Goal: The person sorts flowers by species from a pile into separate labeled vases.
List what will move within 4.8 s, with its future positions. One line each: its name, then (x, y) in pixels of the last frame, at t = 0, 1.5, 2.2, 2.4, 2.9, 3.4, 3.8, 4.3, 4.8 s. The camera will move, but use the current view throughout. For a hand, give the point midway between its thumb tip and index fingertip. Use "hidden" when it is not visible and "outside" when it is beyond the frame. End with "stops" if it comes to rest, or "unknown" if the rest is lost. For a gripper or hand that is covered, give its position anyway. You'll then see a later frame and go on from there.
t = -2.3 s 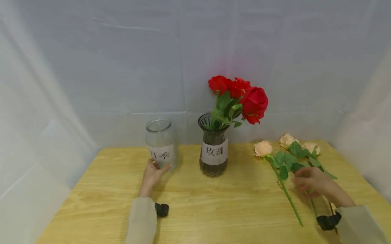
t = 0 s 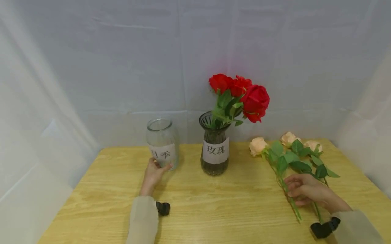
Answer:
peach rose with short green stem: (277, 171) (299, 155) (306, 152) (307, 151) (308, 148) (296, 146) (286, 148) (274, 147) (267, 146)
right hand: (278, 185) (280, 167) (280, 159) (279, 157) (273, 152) (263, 150) (252, 151) (242, 150) (234, 148)

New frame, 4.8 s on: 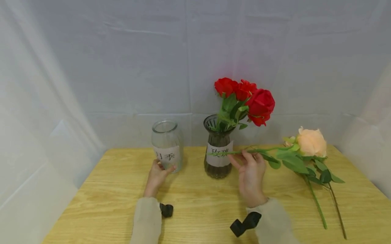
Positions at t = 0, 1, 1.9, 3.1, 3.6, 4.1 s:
peach rose with short green stem: (272, 150) (259, 149) (232, 147) (200, 116) (194, 106) (173, 117)
right hand: (239, 151) (220, 143) (198, 135) (174, 123) (172, 120) (171, 126)

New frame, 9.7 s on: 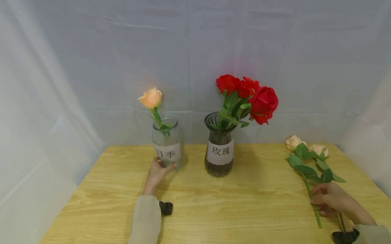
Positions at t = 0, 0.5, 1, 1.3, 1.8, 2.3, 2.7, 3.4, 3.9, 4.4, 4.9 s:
peach rose with long green stem: (305, 177) (304, 174) (305, 166) (305, 162) (312, 155) (311, 155) (320, 155) (307, 146) (295, 146) (282, 147) (272, 148)

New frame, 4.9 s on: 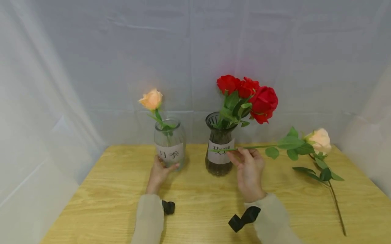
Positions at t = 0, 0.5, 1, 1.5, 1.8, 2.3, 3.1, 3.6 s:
peach rose with long green stem: (272, 146) (267, 144) (262, 146) (253, 145) (249, 144) (241, 142) (213, 110) (196, 90)
right hand: (235, 148) (229, 144) (220, 141) (210, 138) (202, 134) (193, 133) (177, 126) (175, 118)

